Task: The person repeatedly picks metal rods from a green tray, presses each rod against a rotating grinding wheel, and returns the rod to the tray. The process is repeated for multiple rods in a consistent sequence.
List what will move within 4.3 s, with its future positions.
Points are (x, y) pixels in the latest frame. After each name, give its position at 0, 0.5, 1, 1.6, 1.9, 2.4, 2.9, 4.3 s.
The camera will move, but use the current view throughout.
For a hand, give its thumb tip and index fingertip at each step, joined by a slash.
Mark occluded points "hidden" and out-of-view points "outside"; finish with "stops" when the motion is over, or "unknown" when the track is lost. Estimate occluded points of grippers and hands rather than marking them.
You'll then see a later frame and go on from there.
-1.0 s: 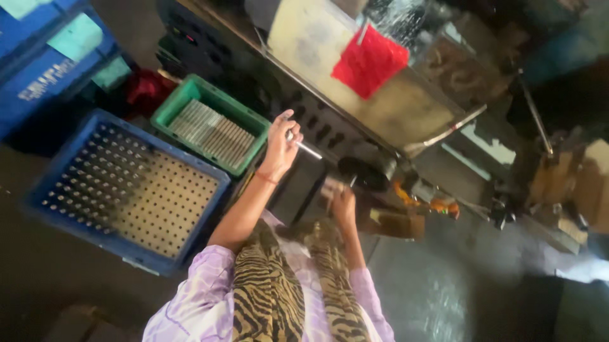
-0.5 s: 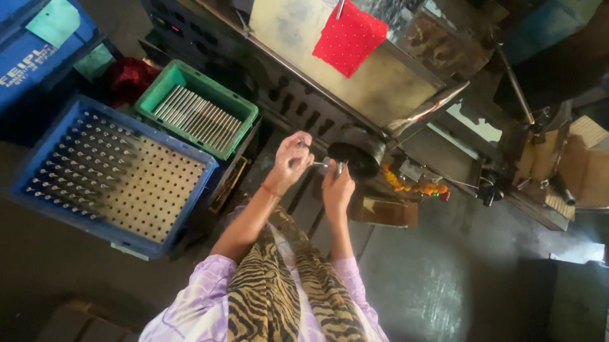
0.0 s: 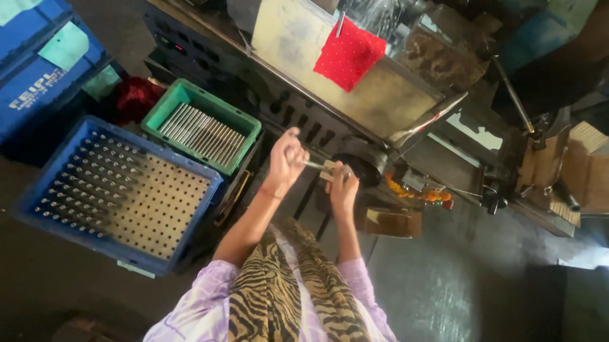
shiny metal rod: (312, 164) (292, 135) (267, 109) (272, 97) (287, 95) (277, 81) (296, 73) (285, 80)
small metal block gauge: (332, 172) (308, 142) (293, 123) (304, 114) (312, 106) (421, 76) hidden hidden
metal ring gauge: hidden hidden hidden hidden hidden (255, 57) (296, 71) (273, 73)
left hand: (293, 139)/(294, 134) (284, 112)/(275, 115) (246, 75)/(242, 84) (251, 64)/(251, 60) (267, 68)/(273, 66) (267, 50)/(266, 59) (314, 67)/(309, 77) (213, 135)/(214, 134)
right hand: (338, 165)/(330, 172) (302, 139)/(303, 140) (291, 120)/(291, 128) (315, 106)/(305, 117) (312, 99)/(310, 109) (417, 64)/(423, 74) (340, 78)/(334, 88) (288, 80)/(292, 83)

